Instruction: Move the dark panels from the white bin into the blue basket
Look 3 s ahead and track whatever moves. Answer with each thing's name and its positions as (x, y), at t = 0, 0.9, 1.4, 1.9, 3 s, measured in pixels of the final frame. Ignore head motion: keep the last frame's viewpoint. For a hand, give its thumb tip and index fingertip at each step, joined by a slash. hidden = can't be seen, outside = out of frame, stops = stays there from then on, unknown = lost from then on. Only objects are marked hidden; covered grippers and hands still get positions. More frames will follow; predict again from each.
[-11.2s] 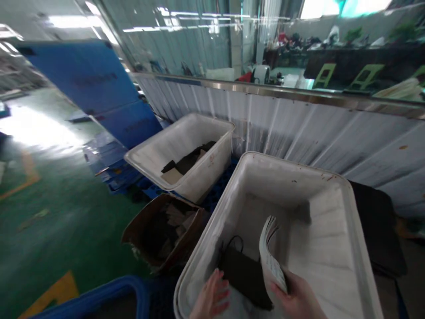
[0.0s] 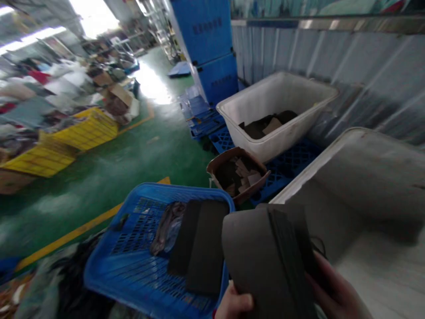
thin stack of dark panels: (269, 261) (203, 250) stops
left hand: (250, 297)/(255, 274) (199, 240)/(195, 223) (203, 238)/(194, 229) (196, 245)/(194, 230) (203, 247)/(197, 229)

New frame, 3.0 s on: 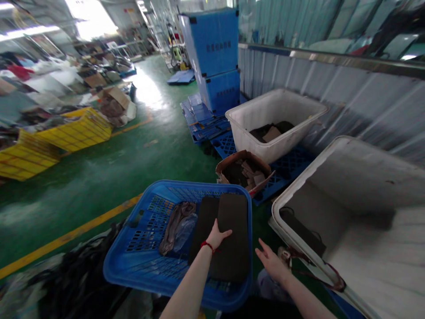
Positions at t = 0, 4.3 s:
thin stack of dark panels: (230, 236) (224, 242)
left hand: (231, 229)/(219, 218) (224, 295)/(224, 294)
right hand: (256, 249)/(257, 239) (233, 193)/(236, 194)

